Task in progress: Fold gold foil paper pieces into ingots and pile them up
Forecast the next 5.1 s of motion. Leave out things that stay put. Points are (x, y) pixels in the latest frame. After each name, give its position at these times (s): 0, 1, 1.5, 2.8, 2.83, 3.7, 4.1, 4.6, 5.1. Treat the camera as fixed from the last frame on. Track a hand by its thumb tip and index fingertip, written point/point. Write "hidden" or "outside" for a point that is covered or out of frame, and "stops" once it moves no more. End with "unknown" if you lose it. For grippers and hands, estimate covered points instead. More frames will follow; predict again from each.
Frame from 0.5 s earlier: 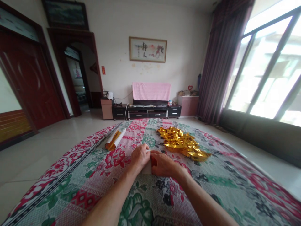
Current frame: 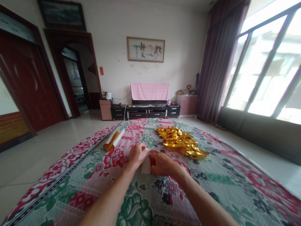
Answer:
left hand: (144, 150)/(146, 147) (147, 153)/(150, 154) (146, 154)/(151, 155) (145, 152)/(147, 152) (145, 152)/(148, 152) (145, 154)/(149, 156) (146, 154)/(150, 157) stops
right hand: (153, 167)/(152, 163) (153, 167)/(151, 164) (153, 167)/(152, 164) (152, 167)/(152, 165) (152, 167)/(152, 165) (154, 158)/(150, 160) (154, 158)/(149, 158) (154, 158)/(151, 157) (154, 158)/(150, 155)

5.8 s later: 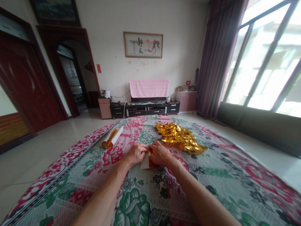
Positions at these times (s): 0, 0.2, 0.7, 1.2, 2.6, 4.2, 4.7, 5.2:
left hand: (144, 152)/(150, 155) (144, 152)/(149, 155) (145, 151)/(151, 154) (144, 152)/(150, 155) (138, 157)/(146, 158) (140, 167)/(145, 163) (141, 165)/(144, 161) (137, 163)/(147, 159)
right hand: (152, 153)/(150, 152) (152, 153)/(150, 150) (152, 154)/(149, 151) (151, 153)/(148, 152) (149, 151)/(148, 152) (151, 160)/(149, 150) unknown

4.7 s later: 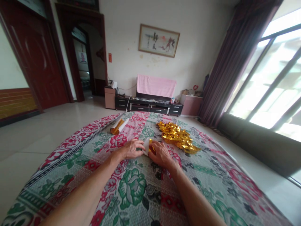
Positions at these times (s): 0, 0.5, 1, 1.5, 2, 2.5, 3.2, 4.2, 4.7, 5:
left hand: (142, 152)/(145, 150) (139, 150)/(148, 148) (144, 152)/(148, 153) (145, 153)/(148, 152) (147, 151)/(150, 149) (147, 150)/(151, 148) (148, 151)/(148, 154) stops

